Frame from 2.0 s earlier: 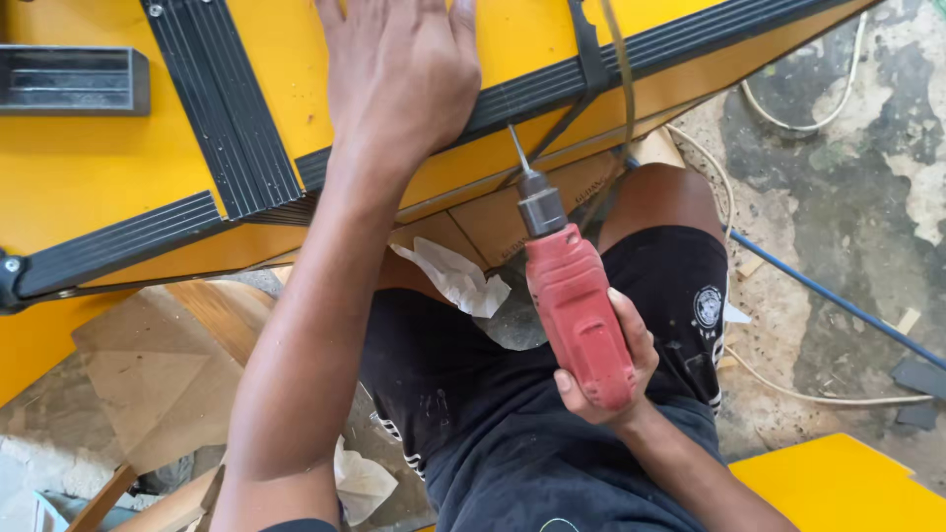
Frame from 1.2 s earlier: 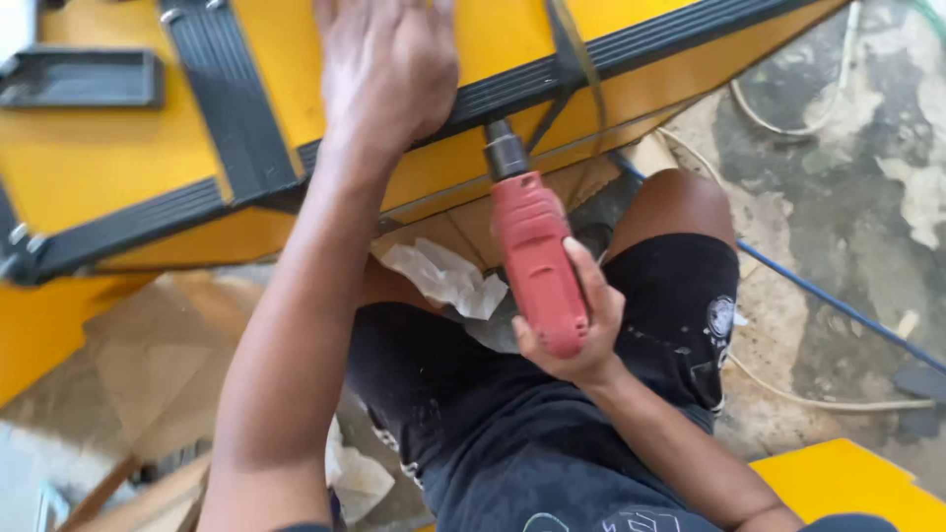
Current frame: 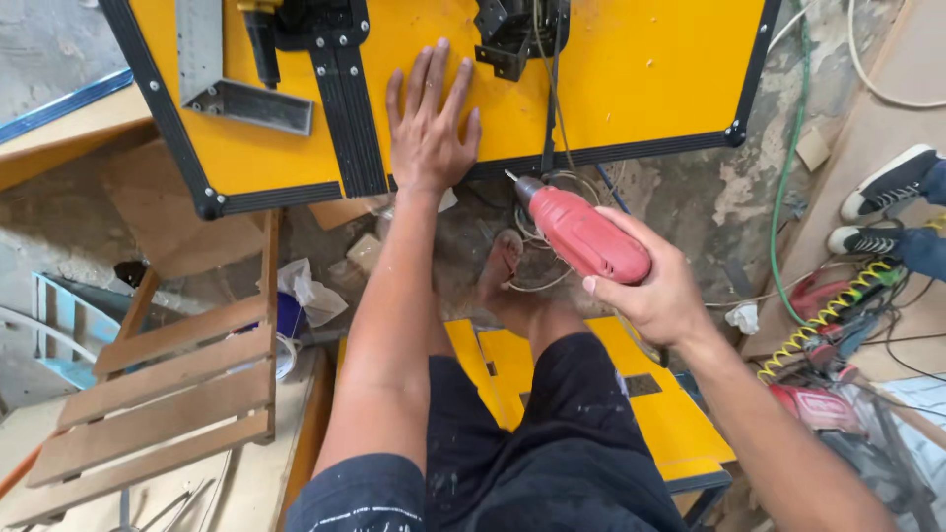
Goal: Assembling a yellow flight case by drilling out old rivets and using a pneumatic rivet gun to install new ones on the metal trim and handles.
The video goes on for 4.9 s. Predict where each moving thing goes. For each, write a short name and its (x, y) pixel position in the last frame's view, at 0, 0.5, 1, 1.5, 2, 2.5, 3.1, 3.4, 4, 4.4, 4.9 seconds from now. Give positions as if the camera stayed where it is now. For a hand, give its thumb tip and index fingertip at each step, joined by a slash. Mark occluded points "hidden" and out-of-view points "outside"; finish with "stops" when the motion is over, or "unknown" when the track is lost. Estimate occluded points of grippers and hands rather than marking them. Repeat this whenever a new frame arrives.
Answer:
red electric drill: (584, 233) (577, 215) (564, 215) (559, 215) (555, 219) (541, 214) (678, 218) (732, 201) (726, 191) stops
left hand: (476, 107)/(469, 52) (478, 105)/(472, 54) (473, 104)/(471, 54) (473, 103)/(471, 53) (436, 125)/(462, 79) (420, 114)/(442, 77) (462, 111)/(444, 77) stops
right hand: (588, 282)/(602, 209) (575, 265)/(593, 192) (562, 266)/(582, 194) (556, 265)/(573, 190) (551, 266)/(571, 194) (537, 262)/(557, 191) (666, 269)/(678, 197) (732, 233)/(746, 184) (726, 219)/(738, 168) stops

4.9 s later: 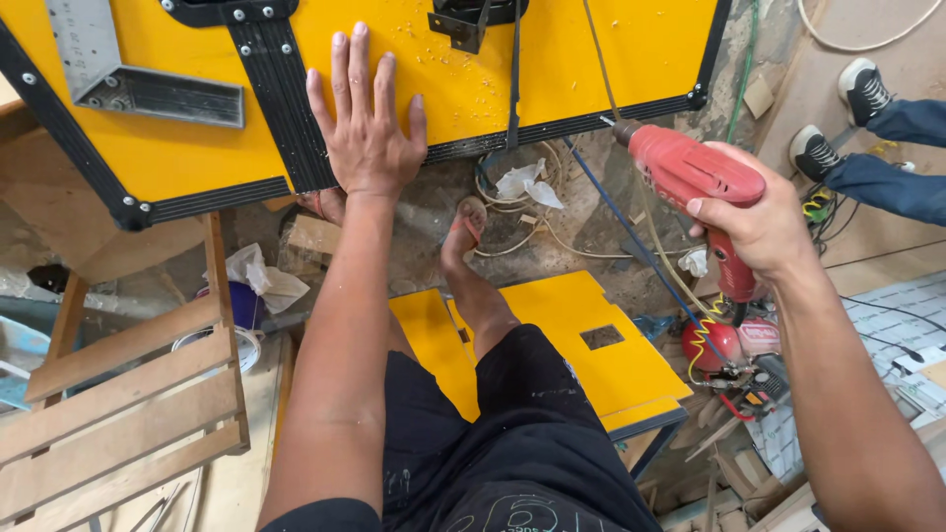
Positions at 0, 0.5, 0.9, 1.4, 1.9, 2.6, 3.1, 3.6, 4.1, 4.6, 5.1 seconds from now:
red electric drill: (690, 173) (687, 168) (689, 171) (654, 144) (742, 101) outside hidden outside hidden outside (762, 125)
left hand: (415, 93)/(389, 57) (416, 92)/(390, 56) (415, 92)/(390, 56) (414, 96)/(391, 57) (407, 98)/(385, 56) (404, 97)/(387, 57) (407, 99)/(394, 60) (407, 101)/(397, 56) (410, 105)/(404, 62) (366, 39)/(370, 33) outside
right hand: (688, 205)/(703, 146) (683, 212)/(695, 145) (685, 198)/(698, 145) (654, 190)/(676, 134) (741, 159)/(746, 55) outside outside outside unknown

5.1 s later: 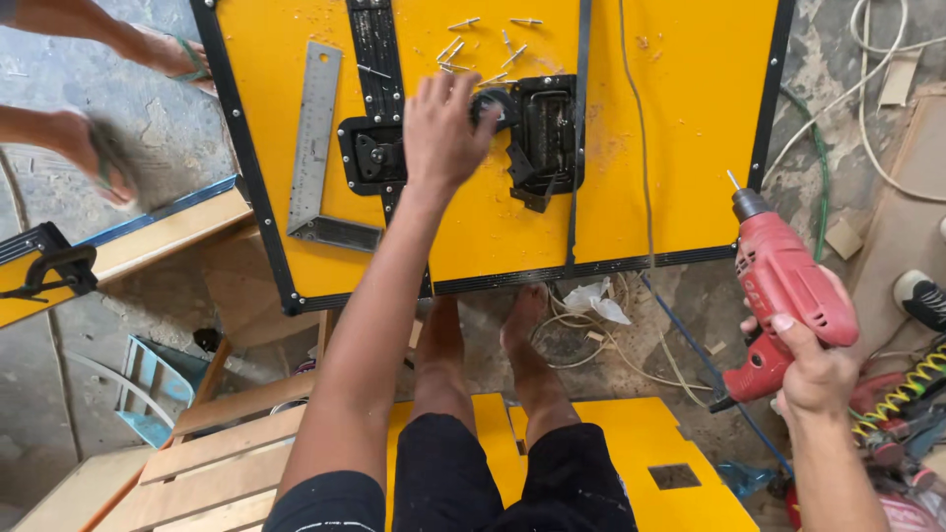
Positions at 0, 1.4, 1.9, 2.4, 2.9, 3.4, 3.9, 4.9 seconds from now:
red electric drill: (783, 284) (677, 319) (612, 326) (538, 333) (482, 337) (478, 332) (461, 332) (458, 336)
small black corner bracket: hidden (424, 282) (419, 282) (429, 277) (432, 274) (441, 270) stops
left hand: (496, 106)/(474, 79) (431, 301)/(417, 298) (418, 294)/(423, 295) (431, 288)/(421, 295) (428, 288)/(421, 293) (439, 288)/(437, 292) (436, 289)/(436, 292) (439, 283)/(430, 288)
right hand: (780, 318)/(808, 270) (673, 348)/(697, 293) (609, 369)/(632, 300) (541, 384)/(556, 307) (492, 391)/(493, 313) (484, 383)/(487, 309) (469, 380)/(463, 306) (465, 388)/(461, 308)

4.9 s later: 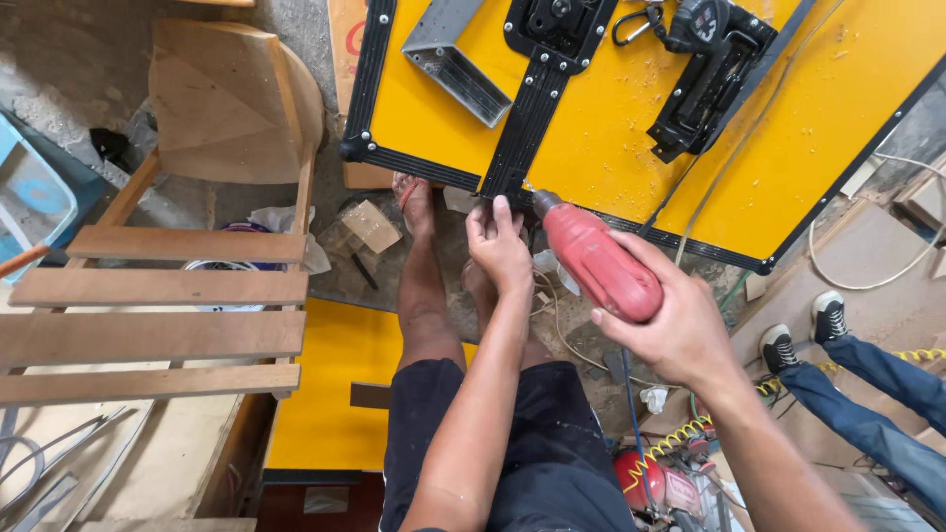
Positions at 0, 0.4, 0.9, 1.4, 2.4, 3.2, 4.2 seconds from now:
red electric drill: (597, 260) (646, 259) (670, 268) (678, 272) (652, 271) (583, 257) (555, 236)
small black corner bracket: (510, 185) (495, 210) (470, 243) (486, 233) (501, 184) stops
left hand: (508, 194)/(485, 195) (509, 216)/(476, 198) (470, 250)/(455, 232) (485, 239)/(469, 220) (496, 194)/(499, 223) (503, 198)/(502, 198) (504, 190)/(505, 222)
right hand: (592, 317)/(606, 231) (635, 312)/(662, 239) (663, 316)/(694, 248) (672, 319)/(705, 256) (645, 327)/(676, 251) (581, 315)/(596, 230) (555, 295)/(556, 202)

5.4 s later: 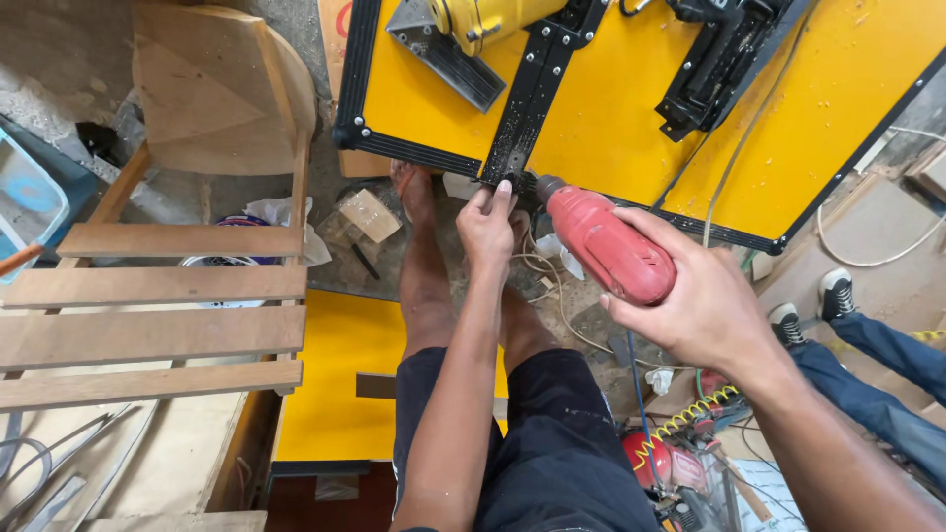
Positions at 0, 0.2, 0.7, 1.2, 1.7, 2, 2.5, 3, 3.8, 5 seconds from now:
red electric drill: (608, 244) (594, 247) (572, 241) (552, 243) (565, 231) (612, 262) (603, 251) (586, 244) (586, 238) (678, 277)
left hand: (504, 181)/(511, 194) (502, 184)/(508, 190) (505, 185)/(507, 184) (509, 187)/(499, 177) (512, 187)/(496, 177) (508, 183)/(491, 174) (506, 185)/(491, 178) (507, 182)/(493, 174) (504, 186)/(501, 186) (505, 180)/(491, 206)
right hand: (606, 303)/(607, 211) (595, 309)/(600, 220) (582, 299)/(580, 211) (552, 307)/(562, 217) (563, 298)/(573, 208) (599, 318)/(613, 224) (597, 307)/(607, 220) (576, 303)/(590, 217) (573, 295)/(579, 203) (651, 326)/(668, 234)

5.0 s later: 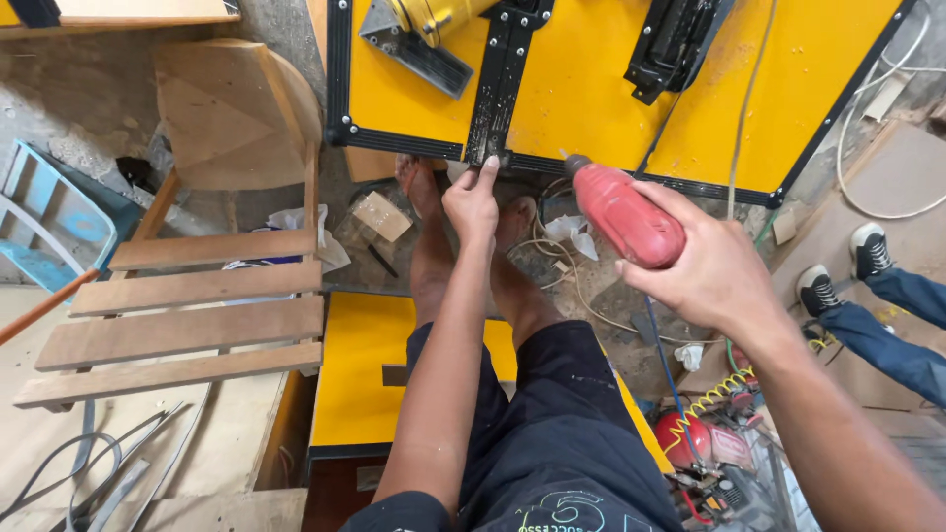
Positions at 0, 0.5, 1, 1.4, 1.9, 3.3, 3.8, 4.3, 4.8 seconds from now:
red electric drill: (625, 216) (658, 210) (751, 129) (782, 96) (764, 90) stops
silver blind rivet: hidden hidden hidden hidden outside (496, 153) (492, 154) (495, 146) (495, 146)
right hand: (621, 272)/(632, 187) (636, 268)/(660, 185) (666, 178)/(756, 132) (691, 155)/(783, 99) outside (499, 148)/(502, 151) (500, 149)/(495, 145) outside outside/(578, 5)

